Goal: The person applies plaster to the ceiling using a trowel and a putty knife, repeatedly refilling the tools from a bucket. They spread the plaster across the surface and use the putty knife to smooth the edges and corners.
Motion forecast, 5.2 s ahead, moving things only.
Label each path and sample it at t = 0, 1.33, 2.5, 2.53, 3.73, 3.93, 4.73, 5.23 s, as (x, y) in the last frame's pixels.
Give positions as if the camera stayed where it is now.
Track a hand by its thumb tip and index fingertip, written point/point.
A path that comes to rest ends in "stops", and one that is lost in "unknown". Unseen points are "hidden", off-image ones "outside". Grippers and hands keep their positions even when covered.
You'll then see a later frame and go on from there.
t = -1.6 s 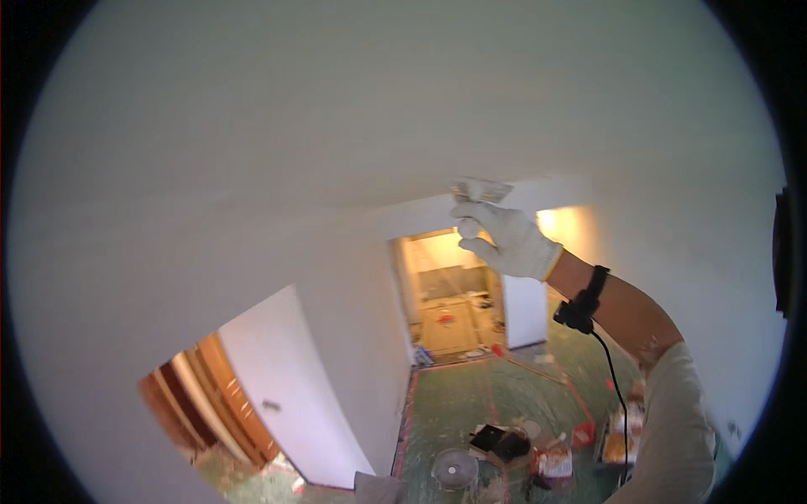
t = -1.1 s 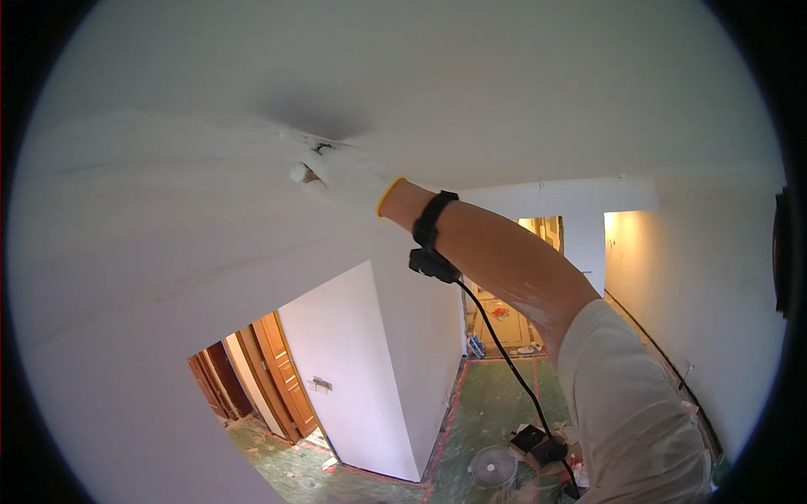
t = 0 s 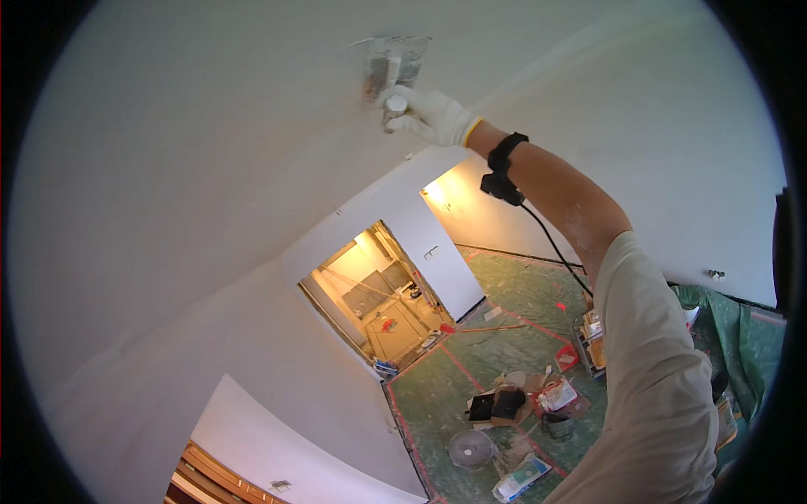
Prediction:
rectangular plastering trowel: (396, 71) (428, 501) (438, 443) (439, 449) outside outside (177, 347) (123, 321)
wide putty knife: hidden (361, 496) outside outside outside outside outside outside
right hand: (392, 126)/(384, 106) outside (458, 454)/(434, 458) (458, 458)/(437, 463) outside outside (189, 377)/(178, 363) (143, 344)/(137, 338)

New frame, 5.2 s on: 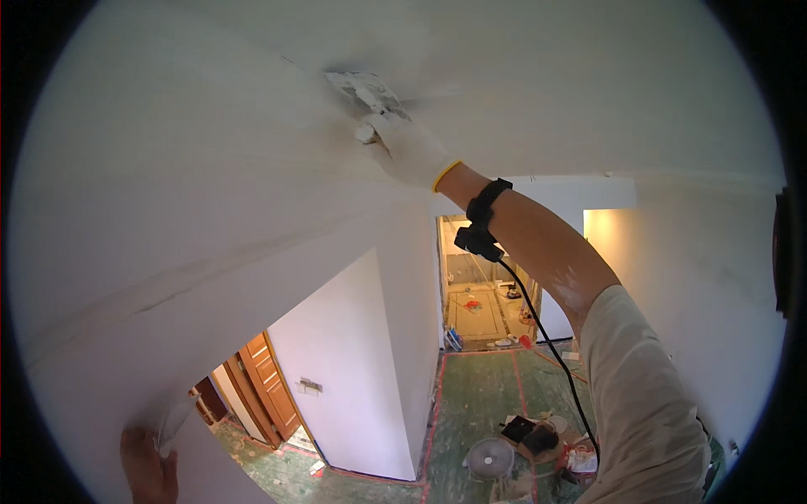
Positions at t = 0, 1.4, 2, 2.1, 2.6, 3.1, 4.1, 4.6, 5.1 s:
rectangular plastering trowel: (368, 97) (640, 430) (566, 496) outside outside (407, 78) (431, 26) (368, 1) outside
wide putty knife: (173, 420) outside (501, 489) outside (378, 497) (118, 402) (142, 402) (142, 395) (147, 419)
left hand: (167, 450)/(150, 430) outside outside outside outside (126, 442)/(112, 420) (147, 445)/(137, 437) (147, 446)/(134, 439) (154, 460)/(141, 453)
right hand: (375, 145)/(371, 132) (636, 471)/(615, 472) outside/(567, 499) outside outside/(519, 483) (424, 165)/(404, 121) (424, 96)/(421, 73) (397, 102)/(388, 76) (285, 78)/(288, 52)

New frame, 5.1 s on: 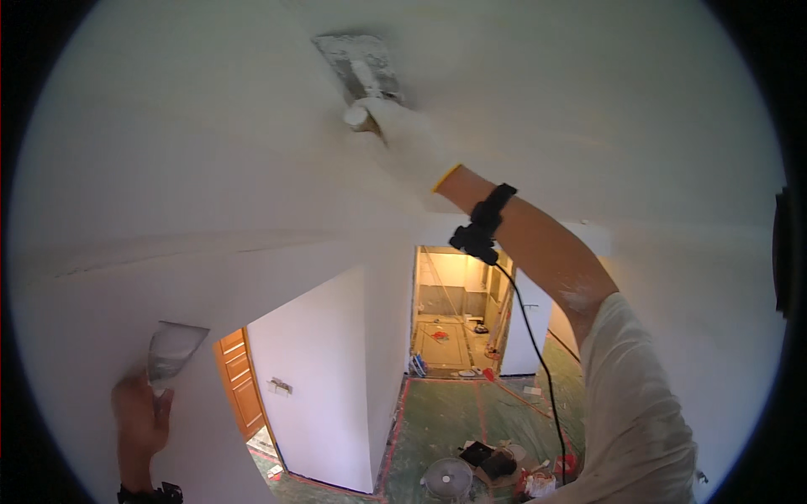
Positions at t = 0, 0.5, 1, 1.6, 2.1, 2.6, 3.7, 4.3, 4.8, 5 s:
rectangular plastering trowel: (362, 72) (583, 78) (572, 361) (528, 481) (552, 455) (522, 473) (478, 315) (368, 10) (501, 27) (598, 59)
wide putty knife: (171, 353) (159, 343) outside outside outside (484, 500) (158, 404) (144, 389) (143, 381) (149, 379)
left hand: (167, 392)/(155, 384) (151, 382)/(143, 367) outside outside outside outside (173, 459)/(156, 437) (145, 437)/(126, 416) (143, 423)/(128, 410) (144, 425)/(130, 412)
right hand: (363, 135)/(365, 118) (552, 138)/(548, 113) (608, 360)/(583, 369) (547, 489)/(548, 498) (560, 438)/(553, 447) (540, 486)/(534, 496) (490, 361)/(480, 343) (356, 93)/(364, 69) (468, 105)/(473, 76) (531, 119)/(539, 87)

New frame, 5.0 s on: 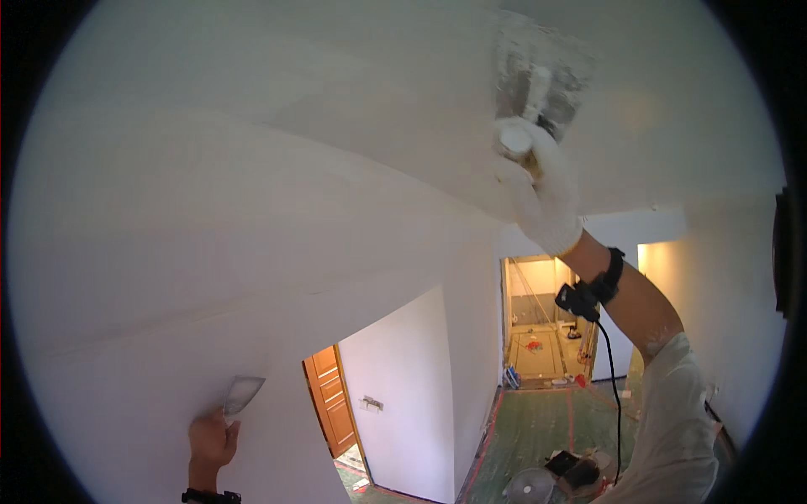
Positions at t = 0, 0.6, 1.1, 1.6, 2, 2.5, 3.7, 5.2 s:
rectangular plastering trowel: (540, 83) (264, 83) (338, 33) (580, 347) (532, 488) (504, 457) (288, 198) (455, 236)
wide putty knife: (242, 394) (252, 397) (247, 390) (375, 493) outside (272, 472) (213, 466) hidden
left hand: (235, 426)/(224, 417) (244, 429)/(229, 413) (242, 424)/(228, 411) outside outside (281, 502)/(267, 494) (225, 484)/(214, 474) (174, 473)/(154, 456)
right hand: (488, 174)/(488, 140) (288, 165)/(285, 139) (351, 145)/(349, 110) (627, 347)/(601, 351) (563, 470)/(558, 488) (527, 475)/(524, 476) (281, 269)/(286, 241) (440, 252)/(444, 245)

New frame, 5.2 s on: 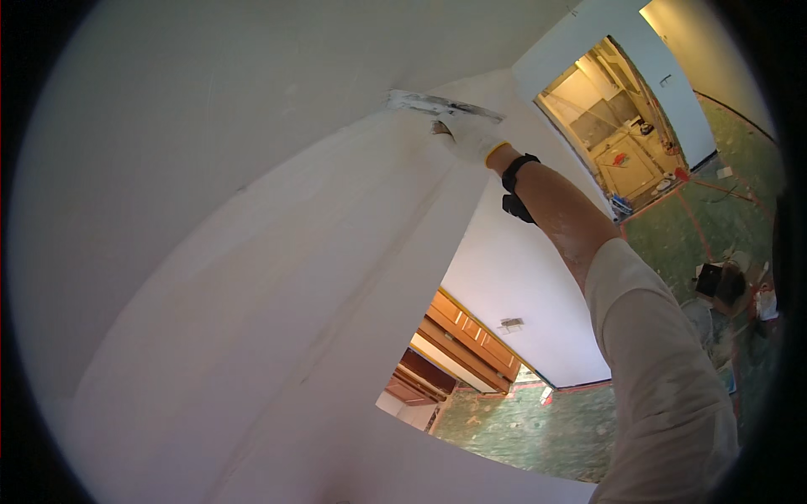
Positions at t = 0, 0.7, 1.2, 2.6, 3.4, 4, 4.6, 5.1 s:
rectangular plastering trowel: (444, 107) (590, 431) (679, 414) (284, 133) (432, 81) (365, 96) outside (745, 361)
wide putty knife: hidden (559, 501) (559, 484) (417, 412) (409, 417) (407, 418) (407, 425) (709, 468)
left hand: outside outside outside/(560, 497) (415, 446)/(396, 443) (407, 450)/(388, 451) (408, 450)/(387, 449) (409, 461)/(393, 450) outside/(691, 483)
right hand: (443, 135)/(441, 125) (614, 395)/(608, 419) (704, 416)/(709, 418) (346, 173)/(338, 153) (453, 111)/(439, 102) (403, 118)/(397, 111) (598, 1)/outside (767, 320)/(756, 349)

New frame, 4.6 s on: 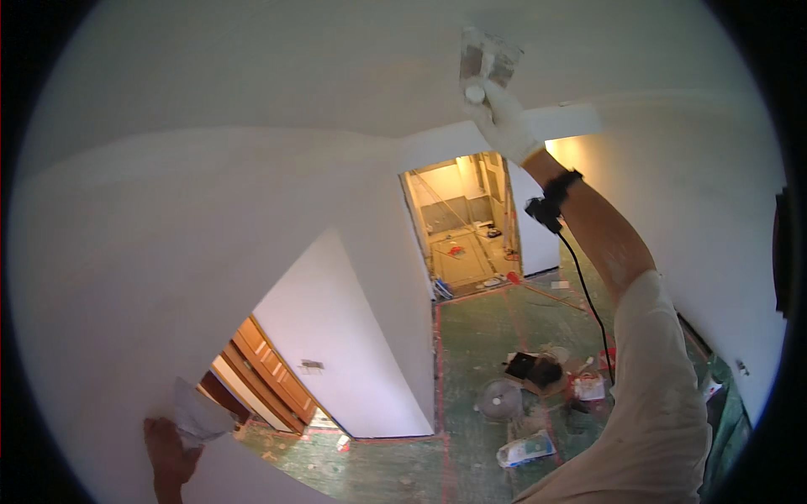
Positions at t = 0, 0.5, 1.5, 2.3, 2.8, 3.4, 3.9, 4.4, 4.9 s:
rectangular plastering trowel: (487, 63) (541, 399) (552, 451) (550, 427) (531, 454) (267, 210) (179, 138) (365, 24) (373, 78)
wide putty knife: (199, 416) (529, 489) (484, 490) outside (508, 487) hidden hidden hidden hidden
left hand: (202, 455)/(187, 439) outside/(514, 503) outside outside outside outside outside outside outside
right hand: (468, 111)/(466, 91) (564, 369)/(551, 388) (552, 464)/(552, 467) (567, 433)/(552, 434) (557, 448)/(556, 464) (293, 255)/(250, 216) (204, 189)/(197, 174) (358, 108)/(352, 83) (397, 163)/(362, 129)

